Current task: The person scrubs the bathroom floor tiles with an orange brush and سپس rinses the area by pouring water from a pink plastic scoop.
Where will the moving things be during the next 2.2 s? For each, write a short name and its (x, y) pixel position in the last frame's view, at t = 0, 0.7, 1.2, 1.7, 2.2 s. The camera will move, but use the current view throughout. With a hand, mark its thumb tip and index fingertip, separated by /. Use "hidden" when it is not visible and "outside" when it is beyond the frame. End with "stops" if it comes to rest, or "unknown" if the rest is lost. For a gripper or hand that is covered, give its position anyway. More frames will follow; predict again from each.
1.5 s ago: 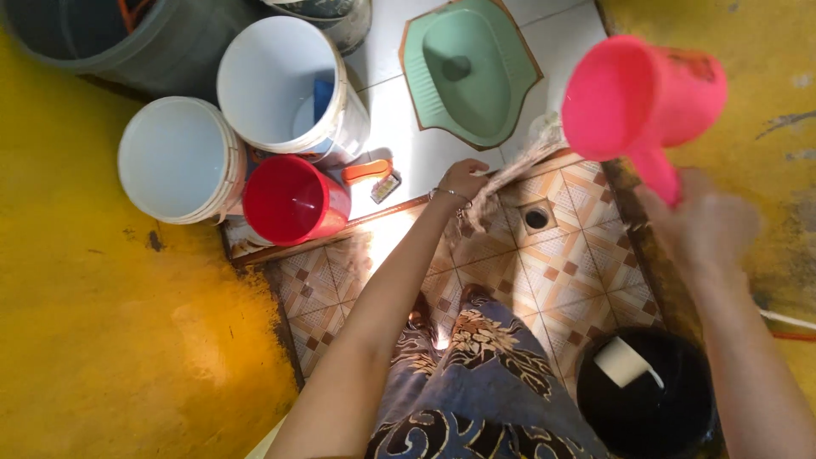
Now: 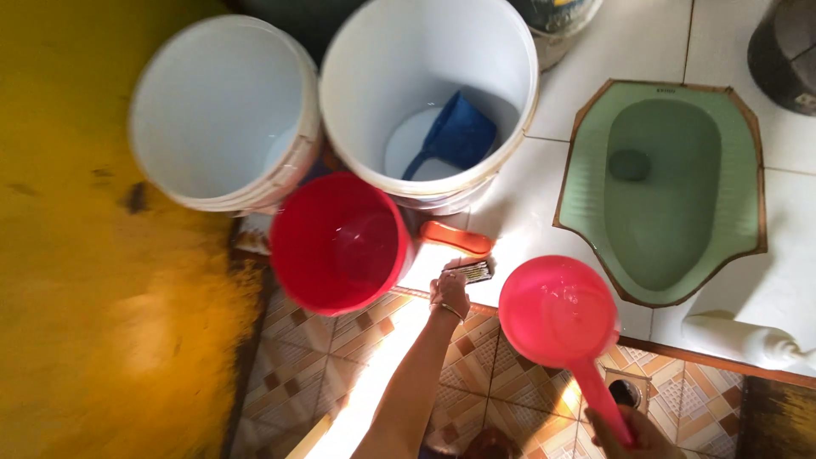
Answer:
pink plastic scoop: (561, 315) (563, 305) (546, 304) (610, 330) (605, 326)
small dark-bristled scrub brush: (471, 272) (489, 304) (482, 304) (474, 304) (459, 271)
left hand: (464, 294)/(460, 276) (490, 326)/(470, 294) (492, 323)/(481, 289) (476, 329)/(462, 300) (447, 282)/(442, 283)
right hand: (592, 409)/(599, 407) (570, 418)/(579, 413) (585, 449)/(601, 443) (595, 451)/(611, 443) (596, 450)/(612, 447)

